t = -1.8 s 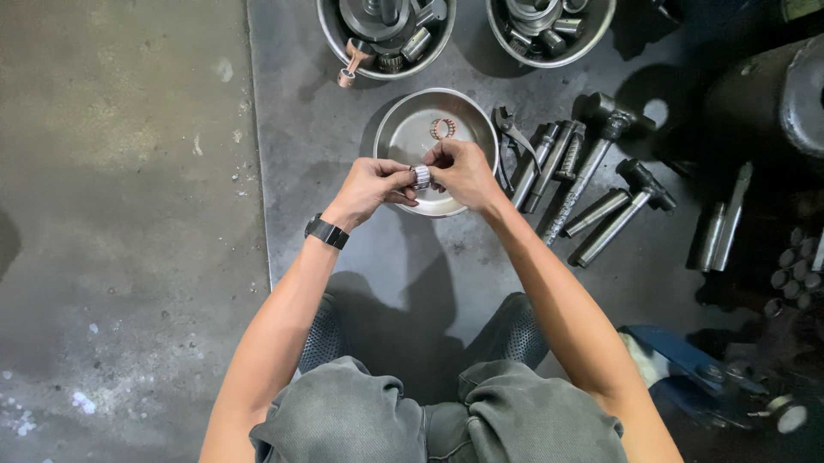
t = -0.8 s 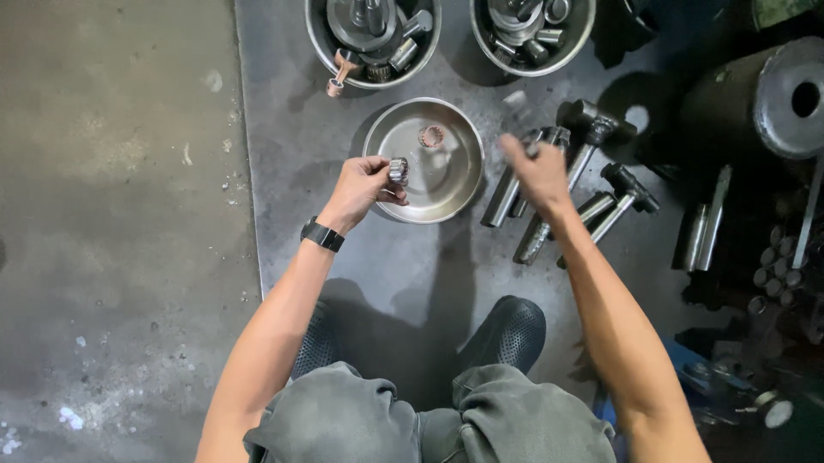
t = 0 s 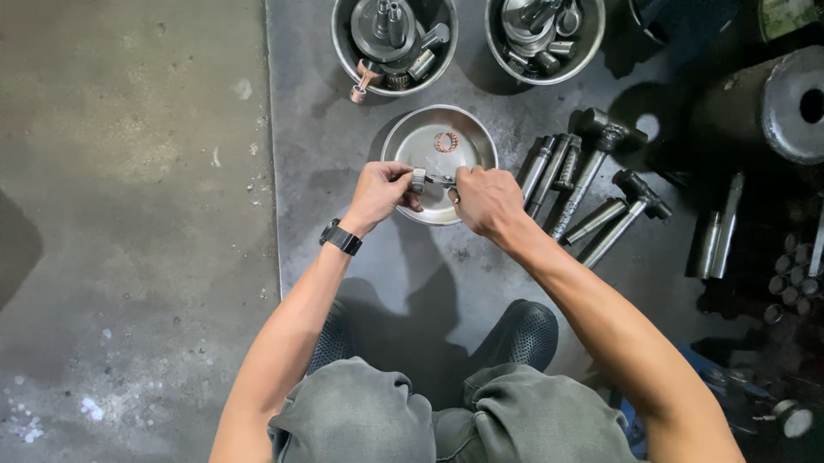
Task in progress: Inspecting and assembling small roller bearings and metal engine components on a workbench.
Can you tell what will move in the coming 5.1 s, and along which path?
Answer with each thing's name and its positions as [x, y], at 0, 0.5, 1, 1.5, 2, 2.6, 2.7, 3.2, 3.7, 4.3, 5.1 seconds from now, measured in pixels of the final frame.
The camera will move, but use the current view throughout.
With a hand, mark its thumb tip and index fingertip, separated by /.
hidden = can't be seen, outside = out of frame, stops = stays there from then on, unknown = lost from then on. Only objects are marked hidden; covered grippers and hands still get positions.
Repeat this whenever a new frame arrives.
silver needle roller bearing: [417, 180] [422, 180] [417, 177] [397, 176] [392, 178] [410, 183] [399, 181] [394, 182] [402, 181] [412, 180] [405, 181]
metal slip-joint pliers: [447, 183] [447, 187] [522, 147] [511, 141] [511, 141] [511, 141] [511, 141] [511, 141] [511, 141] [511, 141] [523, 128]
left hand: [412, 171]/[421, 178] [416, 173]/[423, 175] [411, 174]/[419, 181] [393, 172]/[400, 169] [390, 172]/[400, 176] [404, 180]/[411, 179] [394, 175]/[404, 178] [393, 175]/[402, 176] [402, 175]/[410, 175] [410, 173]/[420, 177] [397, 174]/[406, 180]
right hand: [451, 192]/[467, 181] [453, 200]/[471, 197] [525, 161]/[537, 146] [449, 188]/[444, 176] [436, 193]/[446, 182] [418, 178]/[420, 174] [423, 174]/[421, 171] [420, 199]/[427, 186] [415, 174]/[414, 168] [517, 142]/[520, 140] [527, 130]/[540, 142]

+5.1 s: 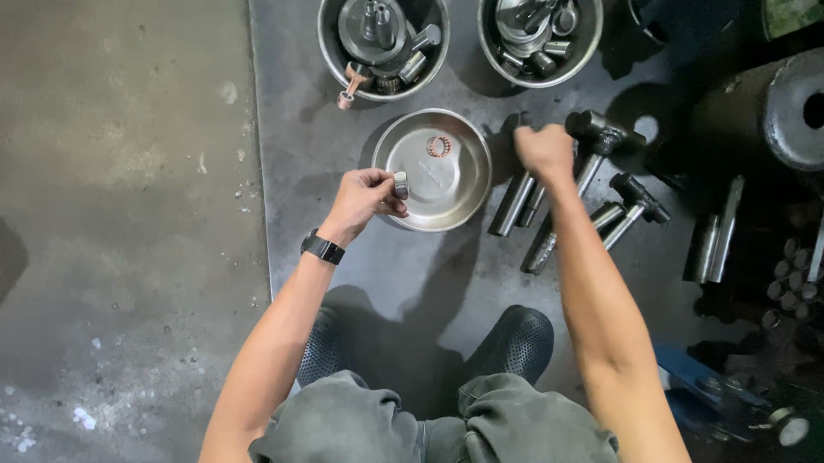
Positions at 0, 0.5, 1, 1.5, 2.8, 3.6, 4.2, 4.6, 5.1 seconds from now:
silver needle roller bearing: [400, 185] [407, 184] [406, 183] [408, 184] [376, 187] [407, 190] [424, 189] [402, 187] [404, 181]
metal slip-joint pliers: [521, 129] [448, 184] [438, 183] [439, 188] [504, 149] [504, 149] [509, 140] [498, 142] [487, 189]
left hand: [393, 178]/[402, 184] [404, 177]/[411, 185] [402, 176]/[410, 183] [403, 174]/[411, 175] [372, 178]/[382, 175] [405, 186]/[413, 185] [420, 187]/[423, 177] [394, 180]/[403, 181] [398, 174]/[407, 178]
right hand: [525, 130]/[538, 142] [450, 197]/[462, 183] [452, 197]/[462, 184] [446, 196]/[464, 191] [399, 190]/[404, 186] [421, 181]/[426, 177] [504, 149]/[528, 143] [497, 157]/[516, 145] [481, 200]/[486, 211]

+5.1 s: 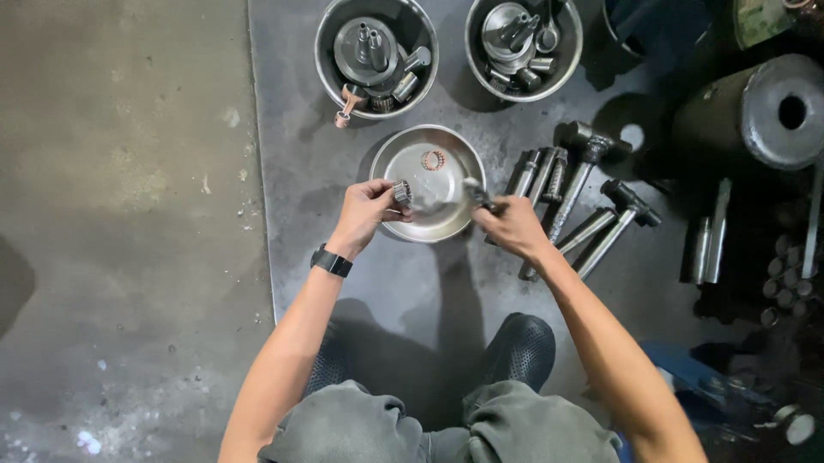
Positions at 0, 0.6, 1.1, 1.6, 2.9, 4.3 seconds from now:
silver needle roller bearing: [402, 193] [401, 199] [397, 196] [396, 202] [405, 168] hidden
metal slip-joint pliers: [483, 198] [431, 198] [485, 181] [453, 169] [522, 144] hidden
copper bearing cage: [433, 159] [433, 159] [433, 159] [433, 159] [490, 152] hidden
left hand: [396, 187]/[405, 190] [399, 191]/[403, 197] [392, 193]/[398, 192] [396, 200]/[391, 199] [393, 181]/[406, 170] unknown
right hand: [477, 209]/[483, 219] [446, 205]/[452, 187] [479, 190]/[491, 185] [460, 183]/[447, 159] [498, 161]/[490, 163] unknown

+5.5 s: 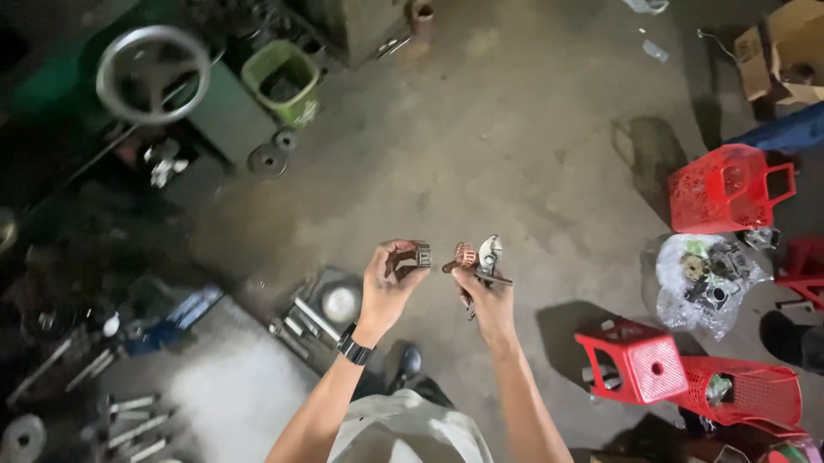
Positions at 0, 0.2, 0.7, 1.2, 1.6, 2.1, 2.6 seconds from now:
silver needle roller bearing: [422, 255] [463, 176] outside outside outside outside outside
metal slip-joint pliers: [487, 266] [512, 186] outside outside outside outside outside
copper bearing cage: [465, 255] [492, 173] outside outside outside outside outside
left hand: [424, 271]/[410, 246] [461, 192]/[452, 161] [567, 3]/outside outside outside outside outside
right hand: [457, 269]/[457, 268] [489, 185]/[488, 186] outside outside outside outside outside

